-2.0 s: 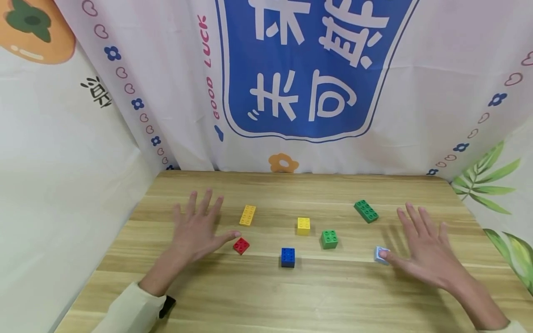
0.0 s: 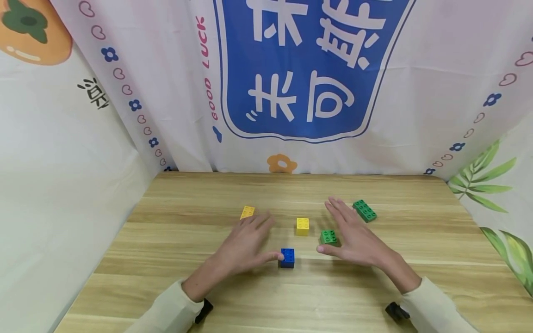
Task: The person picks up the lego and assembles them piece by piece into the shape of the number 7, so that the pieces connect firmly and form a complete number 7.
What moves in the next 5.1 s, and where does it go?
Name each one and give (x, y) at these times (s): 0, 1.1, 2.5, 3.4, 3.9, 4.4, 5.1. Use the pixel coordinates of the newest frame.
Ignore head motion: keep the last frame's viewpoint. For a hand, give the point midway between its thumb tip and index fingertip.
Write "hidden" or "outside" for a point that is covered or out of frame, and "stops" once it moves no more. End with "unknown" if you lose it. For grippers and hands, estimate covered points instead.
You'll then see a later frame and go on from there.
dark blue square lego brick: (287, 258) (288, 258) (297, 250) (299, 245) stops
left hand: (273, 237) (277, 256) (286, 250) (289, 244) stops
right hand: (314, 224) (296, 222) (302, 218) (300, 226) (297, 230) (294, 232) (294, 234)

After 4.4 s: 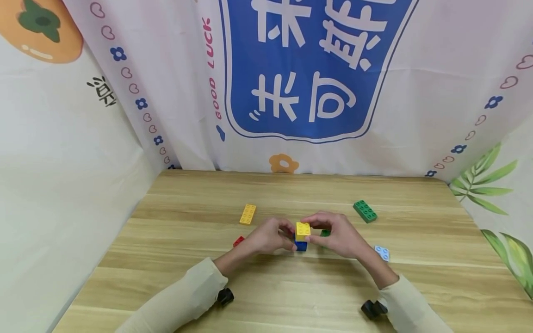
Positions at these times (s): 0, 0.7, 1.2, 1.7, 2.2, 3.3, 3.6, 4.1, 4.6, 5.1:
right hand: (295, 230) (295, 231) (296, 232) (295, 232) (296, 232) (298, 231) (311, 225) (322, 232) (320, 235) (319, 236)

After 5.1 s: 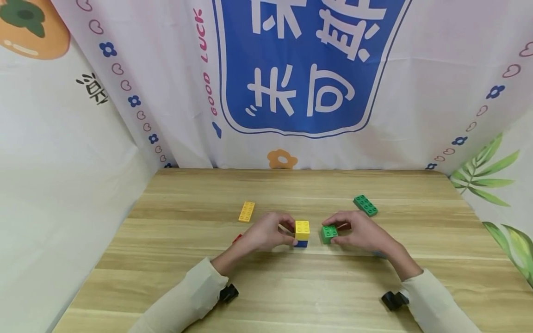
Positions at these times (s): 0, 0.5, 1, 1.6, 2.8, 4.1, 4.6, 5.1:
light green square lego brick: (329, 234) (327, 223) (321, 216) (310, 213) (305, 220) stops
right hand: (319, 233) (318, 221) (312, 214) (302, 212) (295, 219) stops

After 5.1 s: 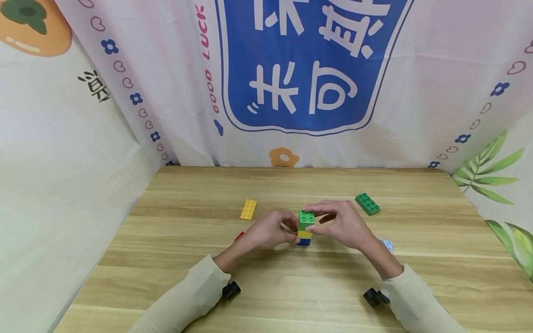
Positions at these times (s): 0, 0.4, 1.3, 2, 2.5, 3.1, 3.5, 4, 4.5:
left hand: (293, 236) (293, 235) (292, 236) (287, 225) (280, 218) (267, 207) (258, 202) (248, 200) (244, 201)

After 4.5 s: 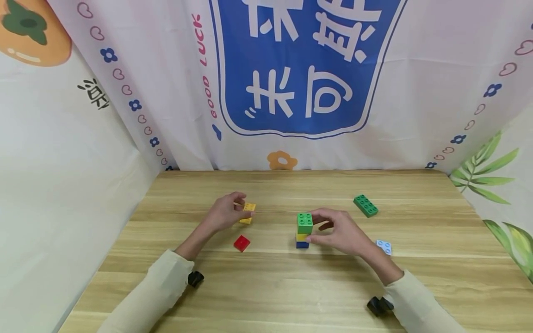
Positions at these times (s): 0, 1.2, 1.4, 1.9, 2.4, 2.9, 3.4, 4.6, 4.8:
flat yellow rectangular lego plate: (248, 213) (250, 213) (249, 213) (249, 207) (255, 204) (267, 203) (276, 204) (297, 214) (298, 215)
left hand: (243, 205) (240, 217) (240, 217) (242, 210) (248, 205) (257, 206) (265, 206) (286, 216) (286, 218)

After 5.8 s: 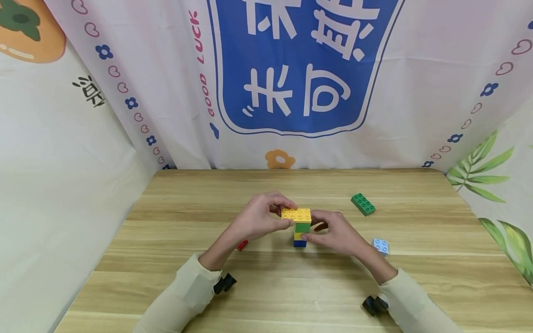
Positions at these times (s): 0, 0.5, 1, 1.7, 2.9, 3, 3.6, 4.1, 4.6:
left hand: (288, 218) (288, 218) (287, 217) (286, 217) (286, 218) (286, 218) (286, 217) (286, 217) (271, 219)
right hand: (293, 230) (292, 230) (297, 218) stops

